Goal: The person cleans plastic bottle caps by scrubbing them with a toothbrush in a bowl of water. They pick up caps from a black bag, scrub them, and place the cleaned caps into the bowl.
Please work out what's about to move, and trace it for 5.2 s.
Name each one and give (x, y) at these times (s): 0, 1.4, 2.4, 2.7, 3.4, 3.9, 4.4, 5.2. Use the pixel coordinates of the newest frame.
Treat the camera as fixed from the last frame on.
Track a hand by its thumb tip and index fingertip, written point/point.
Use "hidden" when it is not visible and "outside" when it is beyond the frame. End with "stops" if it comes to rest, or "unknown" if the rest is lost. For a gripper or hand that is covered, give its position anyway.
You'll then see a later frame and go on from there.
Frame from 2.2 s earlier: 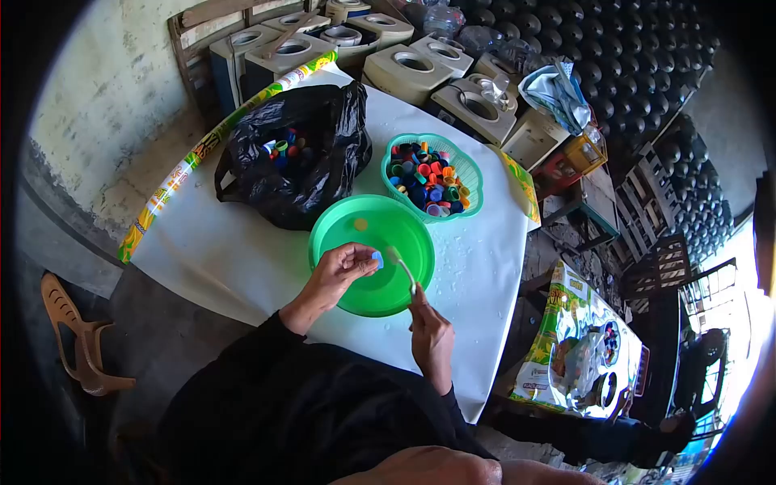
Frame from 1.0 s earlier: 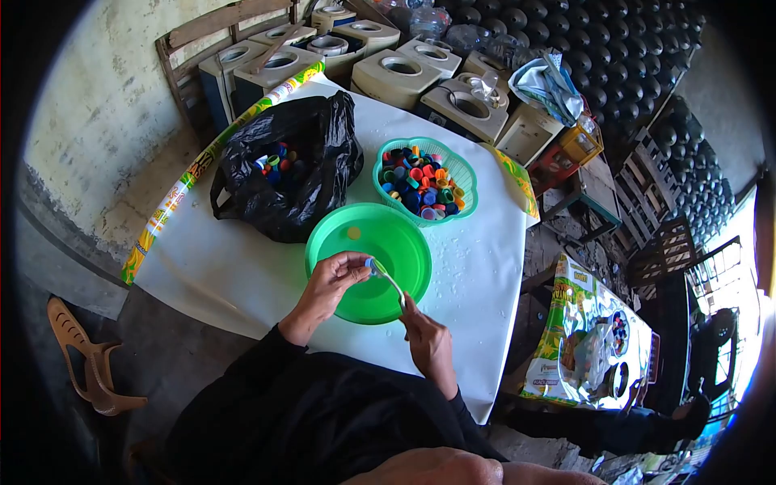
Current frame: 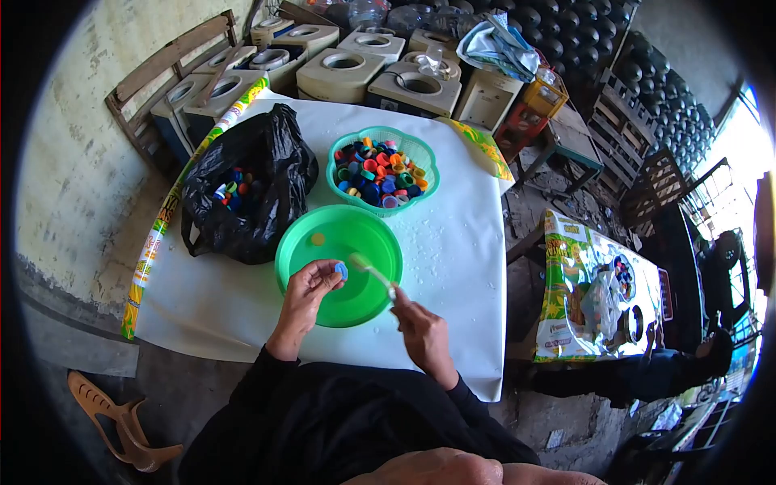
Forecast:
white and green toothbrush: (377, 275) (365, 292) (376, 267) (381, 270) (344, 295) (353, 288) (352, 287) (361, 282)
light blue bottle cap: (341, 270) (338, 281) (328, 259) (324, 259) (327, 266) stops
left hand: (337, 274)/(340, 264) (334, 283)/(337, 272) (323, 258)/(330, 254) (318, 261)/(327, 256) stops
right hand: (393, 312)/(392, 285) (383, 329)/(386, 301) (381, 313)/(386, 286) (385, 321)/(385, 288) (360, 327)/(356, 304) (368, 321)/(365, 296) (364, 325)/(362, 299) (369, 320)/(373, 296)

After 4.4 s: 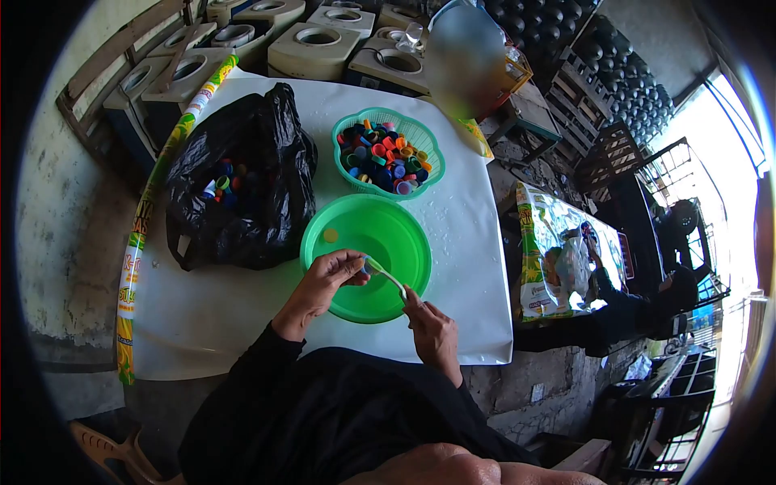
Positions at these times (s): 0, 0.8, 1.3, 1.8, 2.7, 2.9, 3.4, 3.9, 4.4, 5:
white and green toothbrush: (390, 278) (401, 272) (414, 262) (392, 271) (398, 266) (393, 272) (415, 254) (414, 258) (414, 279) (438, 271)
light blue bottle cap: (365, 264) (363, 262) (360, 259) (361, 259) (358, 260) (359, 261) (360, 259) (364, 258) (366, 247) (394, 174)
left hand: (359, 261)/(369, 258) (358, 260)/(367, 259) (354, 258)/(363, 257) (357, 260)/(365, 254) (359, 259)/(365, 253) (359, 260)/(366, 253) (362, 262)/(369, 253) (366, 257)/(373, 251) (370, 249)/(377, 241) (401, 185)/(401, 170)
right hand: (407, 313)/(404, 289) (412, 307)/(416, 284) (419, 304)/(423, 279) (413, 302)/(412, 280) (416, 297)/(412, 275) (416, 299)/(410, 277) (426, 291)/(427, 268) (424, 294)/(424, 271) (432, 308)/(430, 283) (450, 302)/(451, 282)

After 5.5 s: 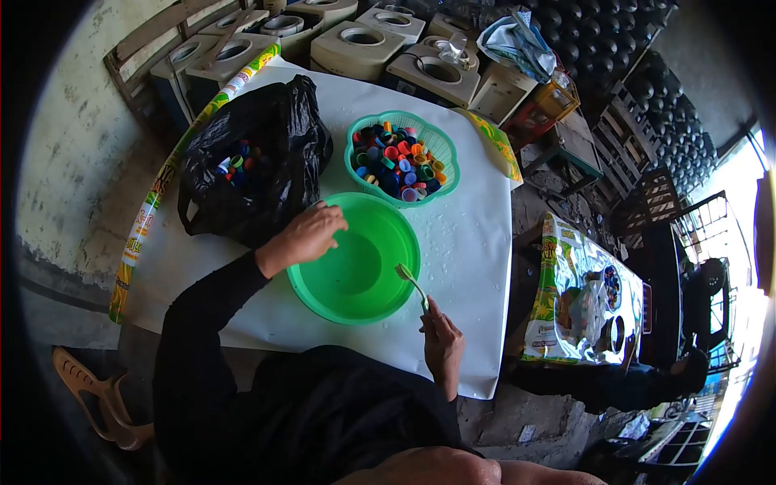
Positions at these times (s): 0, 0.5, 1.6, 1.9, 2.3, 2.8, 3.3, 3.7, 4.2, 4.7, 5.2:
white and green toothbrush: (416, 285) (402, 270) (392, 276) (389, 255) (383, 262) (391, 260) (389, 263) (379, 250) (376, 258) (378, 263) (395, 262)
golden yellow bottle cap: (334, 241) (351, 251) (359, 263) (349, 255) (343, 252) (342, 253) (344, 254) (337, 244) (338, 246) (336, 247) (348, 256)
left hand: (335, 243)/(344, 231) (351, 259)/(357, 247) (359, 265)/(367, 256) (353, 260)/(349, 251) (345, 260)/(345, 247) (346, 257)/(344, 248) (347, 257)/(347, 246) (341, 254)/(339, 233) (344, 257)/(339, 238) (341, 254)/(336, 237) (350, 259)/(345, 249)
right hand: (424, 322)/(429, 296) (411, 308)/(416, 283) (413, 308)/(415, 284) (411, 287)/(407, 265) (402, 296)/(400, 277) (401, 300)/(406, 281) (399, 303)/(402, 283) (396, 285)/(396, 266) (390, 286)/(385, 271) (402, 293)/(395, 277) (414, 293)/(412, 278)

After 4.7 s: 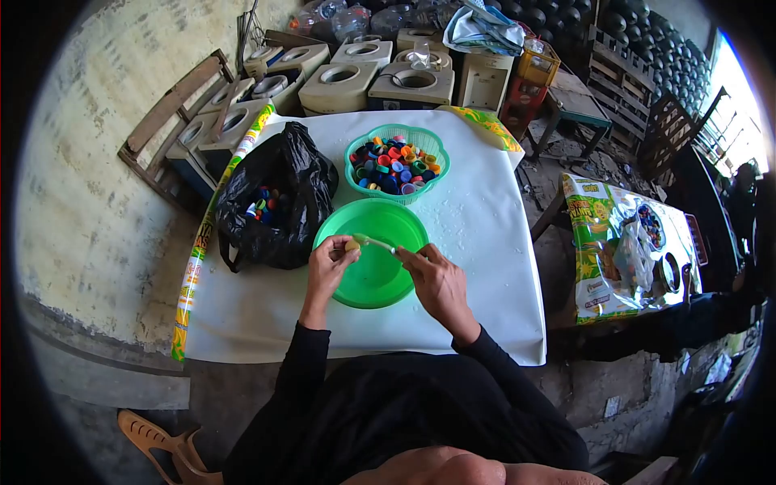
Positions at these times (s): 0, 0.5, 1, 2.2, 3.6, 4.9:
white and green toothbrush: (382, 245) (397, 241) (393, 243) (375, 243) (388, 247) (393, 251)
golden yellow bottle cap: (352, 246) (360, 249) (352, 247) (355, 251) (367, 245) (368, 248)
right hand: (411, 266)/(400, 253) (422, 265)/(416, 252) (415, 255)/(406, 247) (403, 263)/(394, 252) (410, 270)/(408, 259) (420, 274)/(414, 260)

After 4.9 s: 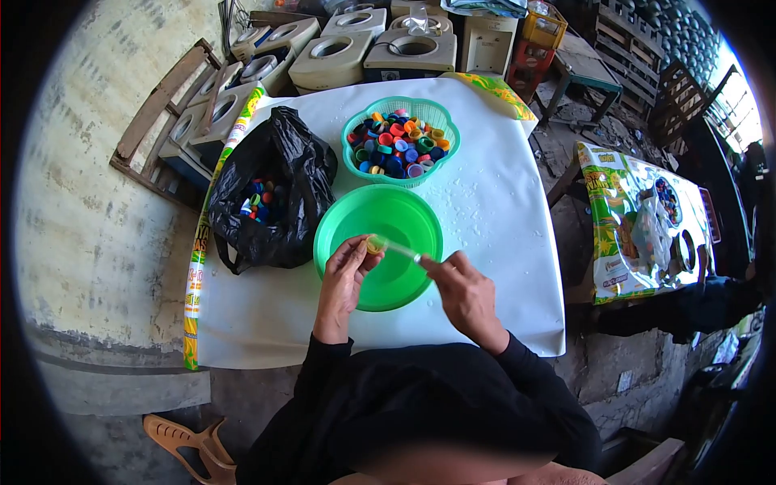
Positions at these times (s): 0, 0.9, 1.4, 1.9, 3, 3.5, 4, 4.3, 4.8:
white and green toothbrush: (401, 250) (409, 246) (407, 248) (400, 253) (412, 238) (413, 238) (414, 236) (422, 226) (408, 247)
left hand: (359, 243)/(369, 236) (361, 242)/(370, 236) (362, 241)/(366, 227) (359, 240)/(365, 225) (362, 246)/(370, 239) (362, 247)/(370, 240) (364, 246)/(370, 239) (370, 252)/(366, 242) (376, 258)/(366, 248)
right hand: (434, 274)/(426, 259) (436, 272)/(430, 259) (433, 275)/(425, 259) (431, 277)/(424, 261) (441, 268)/(433, 251) (438, 268)/(432, 251) (440, 266)/(433, 251) (448, 260)/(443, 244) (431, 275)/(424, 259)

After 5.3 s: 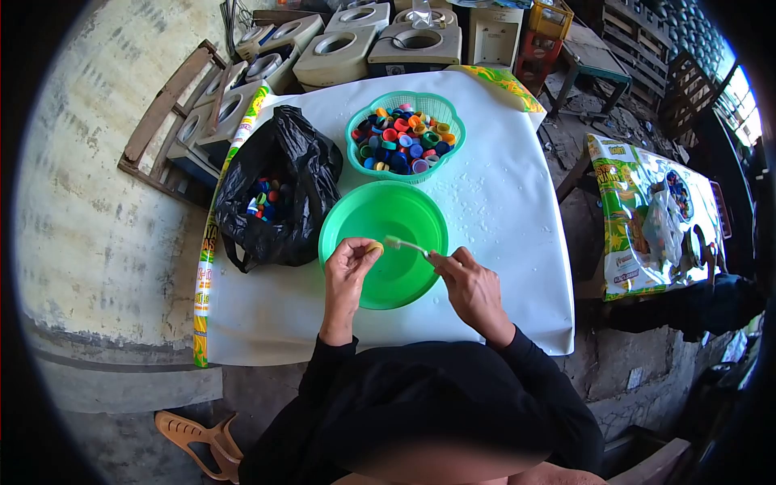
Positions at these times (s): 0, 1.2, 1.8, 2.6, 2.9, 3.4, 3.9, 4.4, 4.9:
white and green toothbrush: (413, 246) (406, 249) (417, 243) (407, 248) (408, 244) (410, 245) (429, 240) (438, 245) (490, 240)
golden yellow bottle cap: (376, 246) (382, 249) (377, 245) (383, 249) (377, 246) (377, 244) (377, 237) (400, 150) hidden
left hand: (377, 251)/(371, 241) (381, 252)/(375, 242) (381, 250)/(374, 238) (380, 252)/(374, 241) (379, 253)/(375, 233) (381, 252)/(375, 234) (382, 246)/(376, 229) (402, 163)/(400, 137) (362, 126)/(352, 131)
right hand: (441, 271)/(433, 255) (438, 276)/(430, 259) (447, 267)/(440, 252) (440, 276)/(431, 261) (441, 273)/(432, 257) (444, 270)/(436, 254) (457, 267)/(452, 253) (466, 273)/(463, 257) (491, 265)/(499, 244)

